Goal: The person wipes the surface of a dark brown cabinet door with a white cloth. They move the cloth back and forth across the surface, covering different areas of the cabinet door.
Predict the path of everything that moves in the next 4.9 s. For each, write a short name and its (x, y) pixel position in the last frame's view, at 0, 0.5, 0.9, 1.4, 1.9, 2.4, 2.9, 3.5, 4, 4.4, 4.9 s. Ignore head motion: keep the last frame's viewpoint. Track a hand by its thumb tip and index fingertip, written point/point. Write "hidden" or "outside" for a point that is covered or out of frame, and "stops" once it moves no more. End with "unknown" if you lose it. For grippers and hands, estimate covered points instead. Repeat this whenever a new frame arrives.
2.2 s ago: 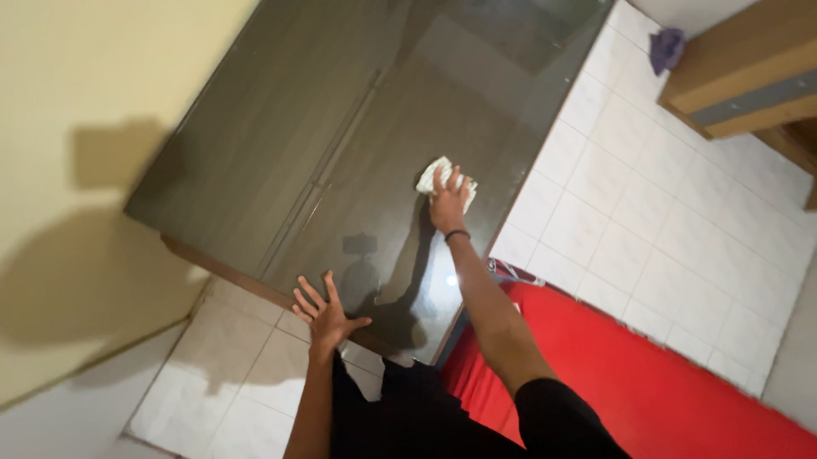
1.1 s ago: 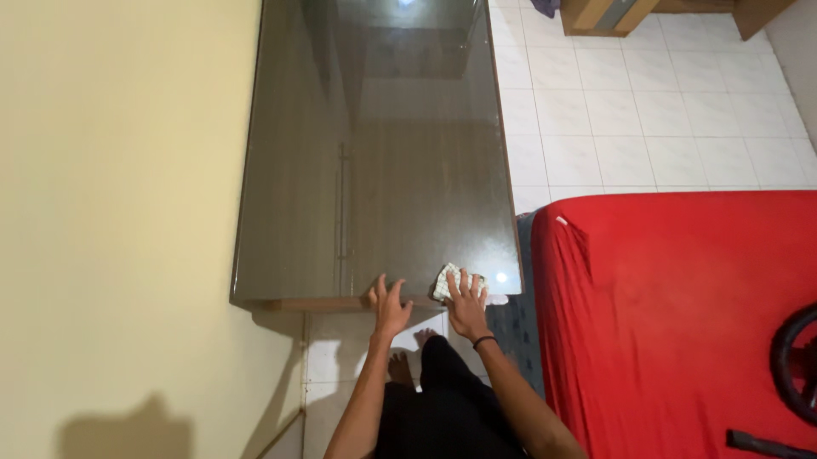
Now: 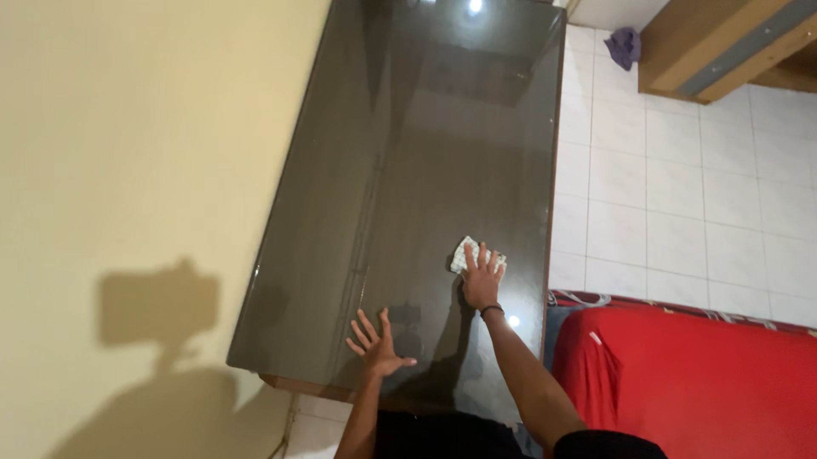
white checkered cloth: (476, 259) (466, 281) (436, 347) (426, 361) (434, 325) (445, 289) (441, 264) (409, 311) (389, 354) (392, 326) (398, 293)
left hand: (416, 364)/(380, 308) (416, 358)/(382, 305) (378, 367)/(375, 332) (370, 377)/(378, 350) (371, 359)/(367, 336) (375, 352)/(356, 329) (371, 364)/(351, 343) (346, 345)/(342, 321) (340, 355)/(344, 330) (345, 349)/(346, 336) (348, 338)/(317, 307)
right hand: (463, 273)/(466, 245) (450, 295)/(457, 266) (423, 359)/(424, 332) (413, 375)/(415, 347) (433, 344)/(423, 314) (438, 307)/(433, 278) (433, 278)/(427, 251) (404, 329)/(395, 303) (385, 369)/(374, 343) (389, 340)/(377, 314) (398, 310)/(385, 281)

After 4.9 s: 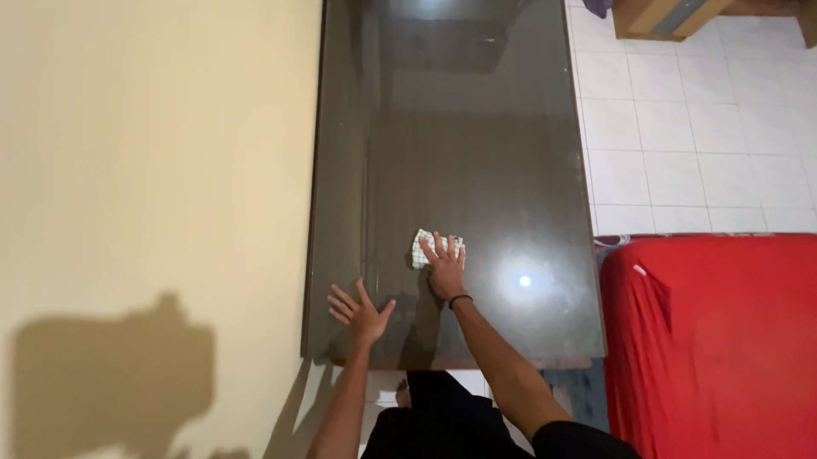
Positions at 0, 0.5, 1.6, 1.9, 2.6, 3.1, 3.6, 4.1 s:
white checkered cloth: (437, 250) (440, 209) (400, 296) (392, 299) (398, 244) (399, 243) (410, 309) (374, 331)
left hand: (394, 302)/(357, 277) (406, 327)/(359, 288) (358, 321)/(345, 295) (353, 313)/(349, 291) (370, 353)/(354, 330) (379, 358)/(354, 337) (375, 364)/(356, 335) (382, 365)/(348, 347)
right hand: (438, 268)/(422, 240) (432, 225)/(425, 200) (403, 312)/(385, 286) (394, 317)/(376, 288) (398, 264)/(383, 238) (401, 261)/(384, 238) (412, 334)/(395, 313) (376, 347)/(355, 330)

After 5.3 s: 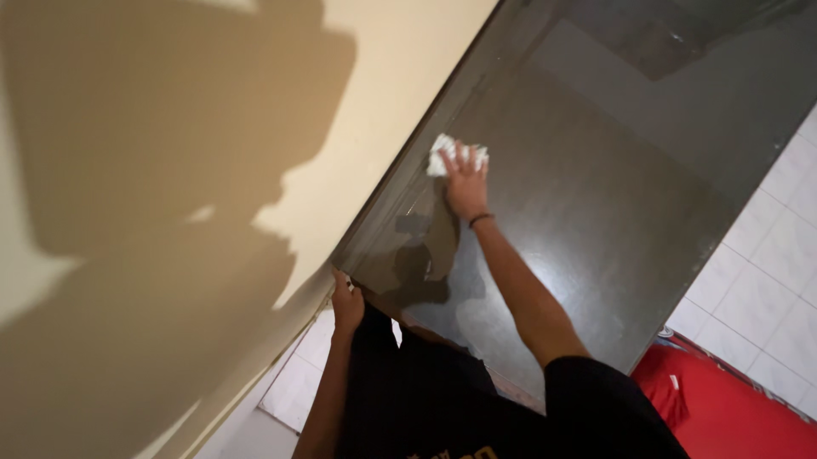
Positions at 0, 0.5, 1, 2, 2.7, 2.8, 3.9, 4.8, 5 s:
white checkered cloth: (457, 157) (342, 256) (444, 168) (386, 226) (477, 238) (429, 246) (491, 259) (522, 305) (544, 315)
left hand: (356, 285)/(334, 261) (333, 276)/(309, 254) (354, 264)/(335, 236) (352, 242)/(334, 217) (358, 242)/(336, 212) (363, 240)/(346, 209) (399, 234)/(407, 214) (444, 275)/(453, 258) (445, 276)/(449, 259)
right hand: (451, 177)/(441, 148) (336, 284)/(323, 261) (431, 190)/(430, 160) (375, 248)/(371, 219) (458, 248)/(475, 225) (420, 265)/(422, 237) (476, 274)/(482, 249) (505, 321)/(511, 294) (528, 332)/(533, 305)

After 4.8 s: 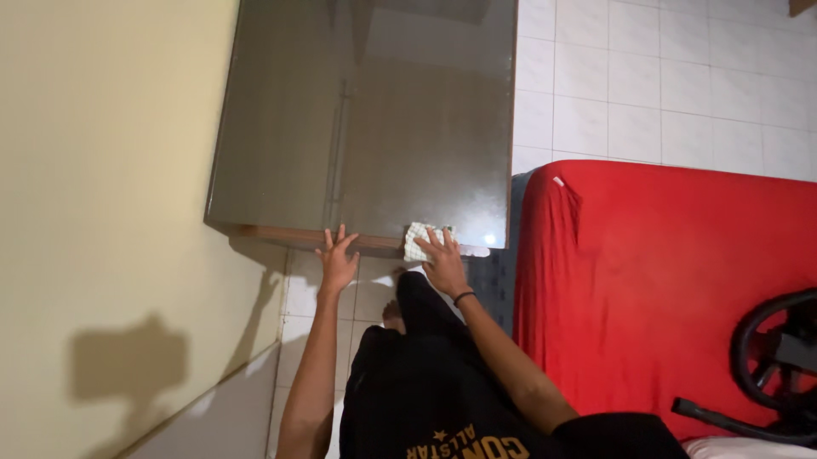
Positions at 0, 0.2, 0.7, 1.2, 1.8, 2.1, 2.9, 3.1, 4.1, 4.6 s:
white checkered cloth: (430, 242) (452, 241) (466, 220) (456, 176) (463, 209) (458, 195) (466, 108) (455, 141) (444, 190) (420, 127)
left hand: (358, 254)/(358, 236) (359, 255)/(354, 239) (434, 267)/(410, 243) (425, 281)/(405, 259) (419, 258)/(397, 238) (419, 266)/(397, 253) (423, 293)/(401, 289) (428, 294)/(406, 281) (422, 320)/(395, 301) (425, 322)/(396, 309)
right hand: (425, 263)/(416, 239) (448, 262)/(439, 237) (466, 241)/(454, 219) (456, 194)/(441, 176) (470, 228)/(452, 210) (463, 216)/(448, 192) (466, 128)/(453, 107) (459, 164)/(444, 141) (448, 206)/(435, 186) (422, 144)/(408, 120)

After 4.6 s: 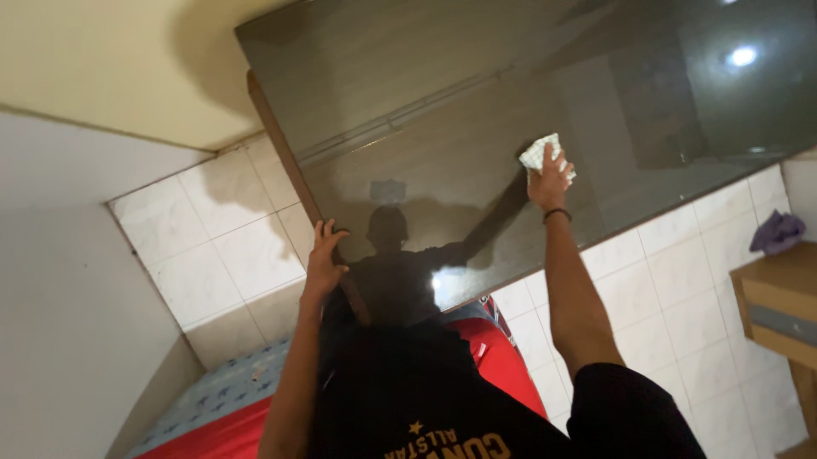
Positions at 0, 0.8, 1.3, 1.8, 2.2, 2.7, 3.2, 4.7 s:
white checkered cloth: (546, 158) (482, 190) (391, 255) (426, 230) (478, 191) (483, 215) (442, 253) (364, 236)
left hand: (349, 270)/(347, 234) (362, 271)/(358, 238) (345, 261)/(358, 242) (340, 253)/(348, 242) (359, 275)/(358, 221) (359, 270)/(356, 216) (340, 239)/(359, 209) (302, 216)/(304, 214)
right hand: (529, 169)/(549, 141) (459, 198)/(484, 174) (371, 269)/(388, 243) (407, 245)/(424, 218) (460, 204)/(480, 176) (469, 226)/(481, 200) (426, 260)/(443, 241) (339, 246)/(358, 219)

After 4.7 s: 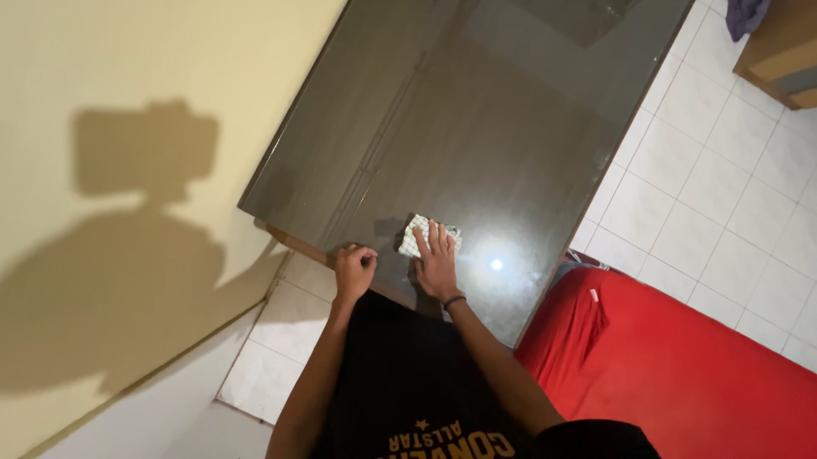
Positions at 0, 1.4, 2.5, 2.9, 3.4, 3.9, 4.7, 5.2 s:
white checkered cloth: (429, 237) (386, 266) (392, 231) (403, 212) (437, 158) (417, 211) (430, 153) (468, 208)
left hand: (373, 258)/(374, 255) (360, 276)/(361, 247) (347, 253)/(344, 223) (360, 261)/(349, 221) (375, 256)/(359, 211) (386, 242)/(372, 195) (389, 238)/(374, 189) (385, 231)/(371, 182)
right hand: (416, 260)/(416, 228) (379, 279)/(371, 253) (385, 249)/(379, 220) (399, 230)/(390, 199) (427, 177)/(424, 147) (411, 232)/(402, 199) (421, 173)/(417, 142) (459, 227)/(463, 198)

